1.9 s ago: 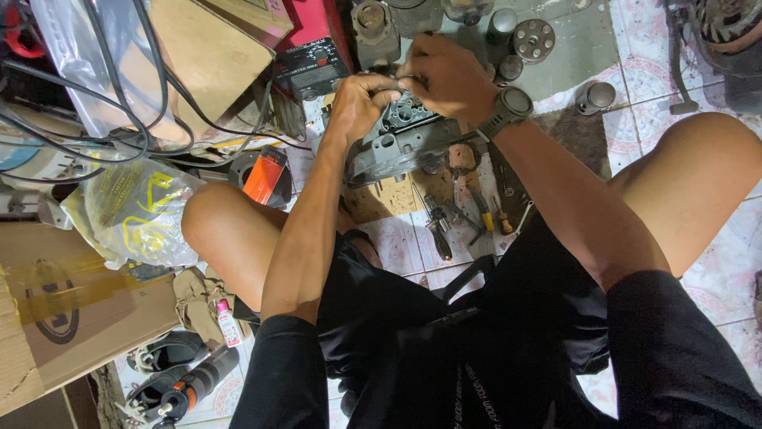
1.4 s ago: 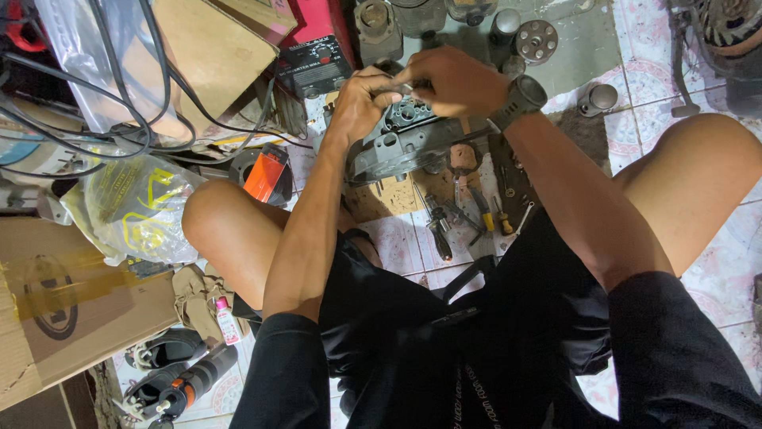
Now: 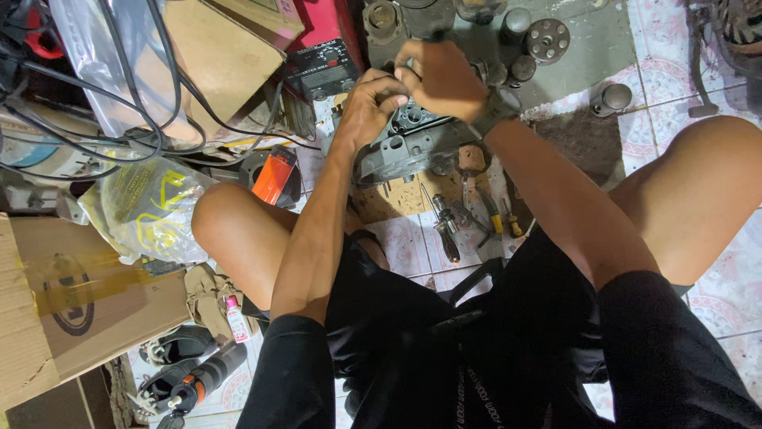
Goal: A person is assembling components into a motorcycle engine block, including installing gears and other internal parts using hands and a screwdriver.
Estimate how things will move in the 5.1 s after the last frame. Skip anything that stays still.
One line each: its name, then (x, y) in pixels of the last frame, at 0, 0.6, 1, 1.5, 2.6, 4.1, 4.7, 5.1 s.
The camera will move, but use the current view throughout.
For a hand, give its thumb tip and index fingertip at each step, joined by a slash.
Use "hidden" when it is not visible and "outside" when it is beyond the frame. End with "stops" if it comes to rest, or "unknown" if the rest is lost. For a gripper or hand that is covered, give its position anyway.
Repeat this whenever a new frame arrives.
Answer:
L-shaped metal hex key: (400, 72) (408, 80) (406, 78) (435, 63) stops
left hand: (406, 101)/(408, 92) (401, 98)/(409, 92) (404, 98)/(409, 91) (425, 72)/(430, 63) (434, 71)/(437, 65) stops
right hand: (400, 72)/(399, 67) (413, 75)/(438, 80) (408, 81)/(432, 86) (432, 45)/(444, 51) (435, 55)/(437, 57) (436, 50)/(447, 52) (450, 64)/(433, 55) (438, 67)/(432, 60)

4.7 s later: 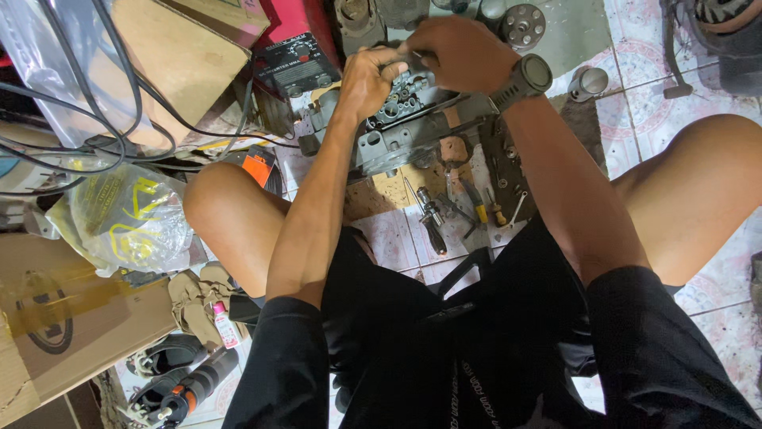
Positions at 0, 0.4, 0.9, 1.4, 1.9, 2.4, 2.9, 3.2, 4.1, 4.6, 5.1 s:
L-shaped metal hex key: (413, 57) (411, 55) (407, 47) (399, 40) (408, 48) (406, 51) (408, 54) (405, 54) (403, 50) (414, 49) (413, 57)
right hand: (423, 55)/(405, 46) (411, 58)/(405, 50) (394, 54)/(400, 37) (395, 32)/(395, 29) (409, 44)/(401, 38) (403, 41)/(420, 41) (401, 44)/(424, 41) (395, 49)/(429, 45) (400, 42)/(423, 52) (411, 57)/(400, 36) (415, 53)/(404, 45)

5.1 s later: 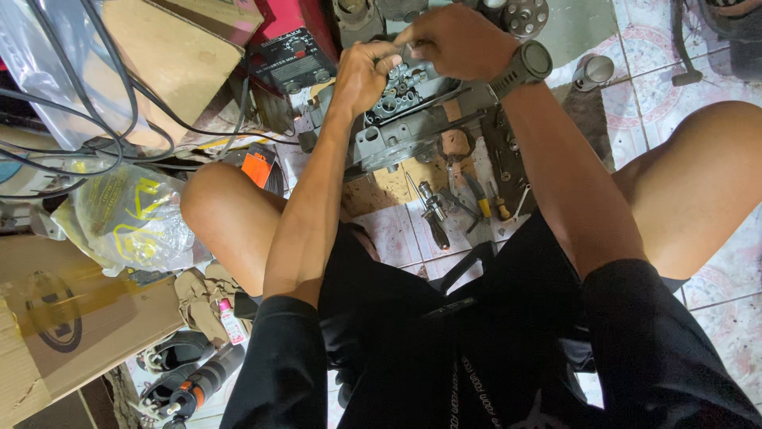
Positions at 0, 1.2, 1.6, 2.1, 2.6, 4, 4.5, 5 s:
L-shaped metal hex key: (408, 50) (380, 71) (381, 74) (381, 75) (372, 71) (369, 72) (376, 60) (382, 71)
left hand: (400, 57)/(409, 52) (374, 82)/(379, 83) (374, 84)/(380, 80) (373, 84)/(376, 89) (375, 82)/(376, 92) (376, 86)/(379, 89) (377, 84)/(387, 75) (376, 84)/(385, 75)
right hand: (410, 46)/(399, 38) (381, 70)/(370, 66) (391, 72)/(377, 73) (396, 75)/(374, 71) (369, 68)/(399, 77) (368, 73)/(383, 65) (374, 65)/(365, 45) (384, 70)/(398, 58)

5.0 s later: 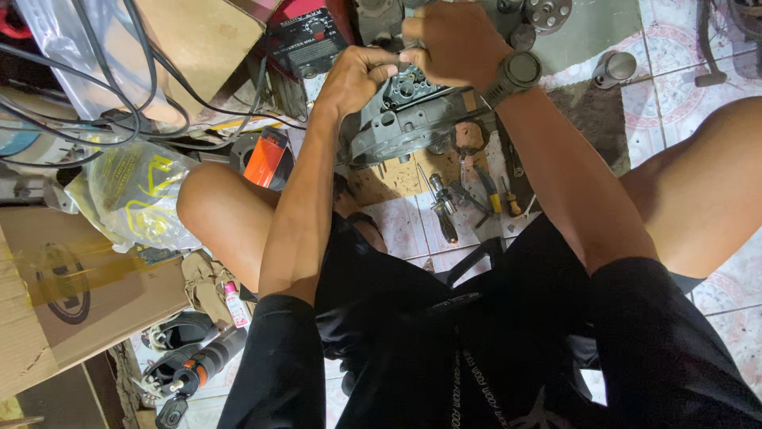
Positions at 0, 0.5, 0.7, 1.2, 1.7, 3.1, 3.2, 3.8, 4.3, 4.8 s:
left hand: (397, 69)/(407, 60) (396, 68)/(405, 71) (396, 68)/(404, 65) (402, 68)/(391, 84) (391, 73)/(403, 75) (397, 70)/(404, 60) stops
right hand: (406, 55)/(420, 43) (395, 59)/(409, 63) (406, 58)/(386, 40) (387, 66)/(400, 53) (391, 43)/(403, 48) (400, 62)/(395, 56) (389, 68)/(396, 55) (392, 46)/(403, 34) (400, 46)/(405, 33) (393, 61)/(410, 62)

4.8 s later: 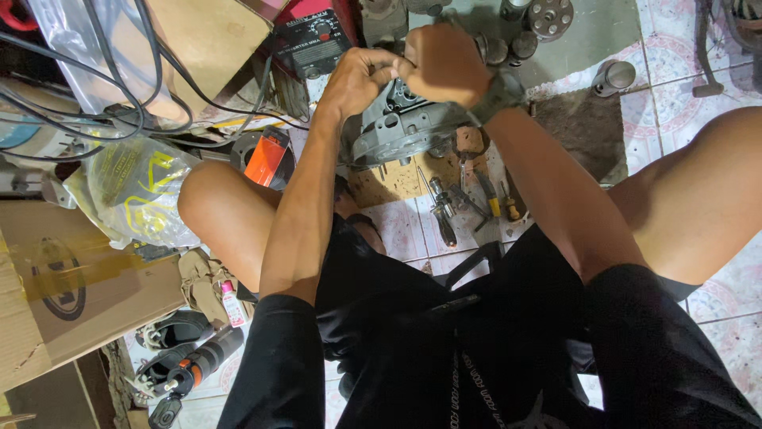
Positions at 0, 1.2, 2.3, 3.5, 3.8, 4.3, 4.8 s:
right hand: (399, 63)/(415, 65) (403, 56)/(390, 40) (409, 67)/(395, 54) (408, 52)/(401, 39) (410, 49)/(402, 41) (401, 57)/(423, 51) (401, 63)/(431, 64)

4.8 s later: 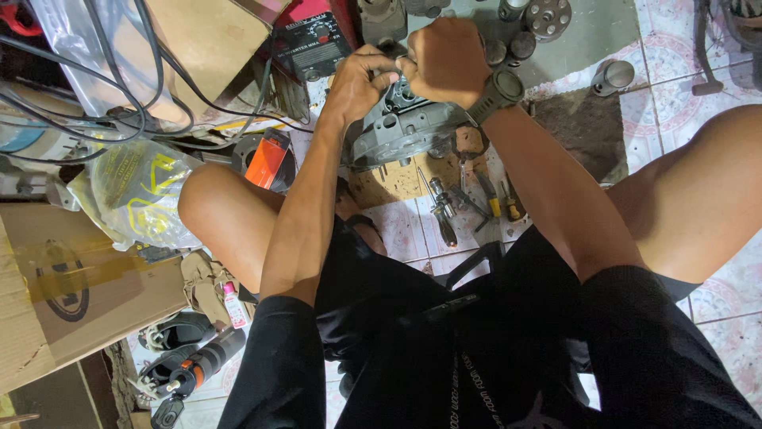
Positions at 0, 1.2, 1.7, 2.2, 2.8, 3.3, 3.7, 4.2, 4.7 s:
left hand: (398, 75)/(403, 68) (379, 69)/(384, 65) (379, 70)/(382, 70) (380, 72)/(382, 71) (395, 89)/(390, 85) stops
right hand: (399, 63)/(429, 64) (402, 61)/(409, 62) (406, 62)/(395, 61) (402, 67)/(392, 59) (401, 65)/(416, 57) (400, 67)/(425, 68) (400, 67)/(420, 62) stops

